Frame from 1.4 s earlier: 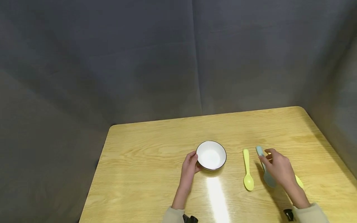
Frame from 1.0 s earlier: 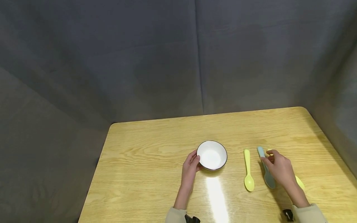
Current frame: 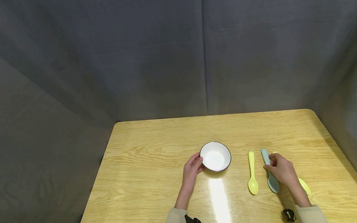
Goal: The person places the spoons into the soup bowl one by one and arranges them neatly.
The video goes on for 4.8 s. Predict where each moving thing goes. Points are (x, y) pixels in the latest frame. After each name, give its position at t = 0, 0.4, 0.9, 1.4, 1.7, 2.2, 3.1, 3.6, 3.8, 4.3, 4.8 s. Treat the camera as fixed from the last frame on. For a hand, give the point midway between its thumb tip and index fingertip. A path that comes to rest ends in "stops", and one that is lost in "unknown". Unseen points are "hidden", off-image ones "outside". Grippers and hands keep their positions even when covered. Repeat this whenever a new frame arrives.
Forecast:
light blue plastic spoon: (269, 170) (268, 171) (267, 171) (272, 160) (266, 155) (255, 152) (238, 151) (234, 152) (233, 152) (231, 153) (230, 154)
right hand: (263, 158) (262, 160) (261, 162) (266, 152) (263, 147) (253, 146) (237, 145) (234, 147) (232, 147) stops

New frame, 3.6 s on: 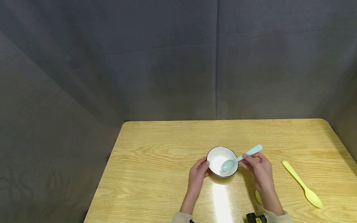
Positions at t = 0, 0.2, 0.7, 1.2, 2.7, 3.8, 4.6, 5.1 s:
light blue plastic spoon: (242, 158) (240, 158) (239, 159) (237, 159) (235, 160) (231, 159) (224, 155) (224, 155)
right hand: (241, 152) (240, 153) (238, 153) (237, 154) (236, 154) (233, 151) (241, 152) (250, 155)

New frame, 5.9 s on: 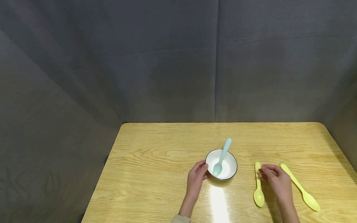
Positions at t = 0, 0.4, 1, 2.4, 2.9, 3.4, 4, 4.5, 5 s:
right hand: (258, 163) (259, 164) (260, 163) (256, 167) stops

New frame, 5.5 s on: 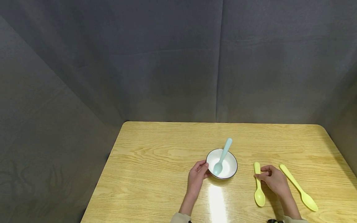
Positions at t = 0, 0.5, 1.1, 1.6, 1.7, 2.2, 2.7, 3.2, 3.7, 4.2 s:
smaller yellow plastic spoon: (258, 183) (259, 184) (259, 179) (261, 170) (262, 167) (267, 162) (268, 160) (263, 158) (258, 159) (257, 160)
right hand: (254, 169) (254, 169) (256, 166) (263, 162) (264, 160) (270, 155) (271, 153) (267, 152) (262, 152) (261, 152)

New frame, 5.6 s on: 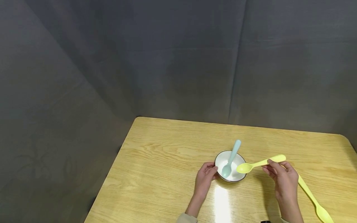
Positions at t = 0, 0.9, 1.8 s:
smaller yellow plastic spoon: (261, 164) (259, 164) (249, 165)
right hand: (265, 156) (262, 157) (253, 158)

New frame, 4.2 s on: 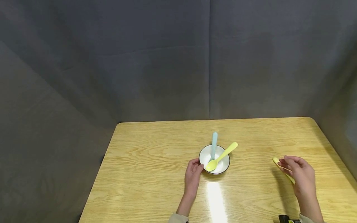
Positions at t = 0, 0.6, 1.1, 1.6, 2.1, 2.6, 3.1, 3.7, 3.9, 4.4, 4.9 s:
larger yellow plastic spoon: (291, 178) (291, 178) (291, 178) (286, 181) (285, 181) (282, 182) (278, 182) (269, 174) (270, 172) (267, 166) (262, 159)
right hand: (278, 153) (286, 159) (288, 163) (279, 171) (276, 174) (274, 175) (271, 175) (262, 170) (263, 167) (260, 160) (256, 155)

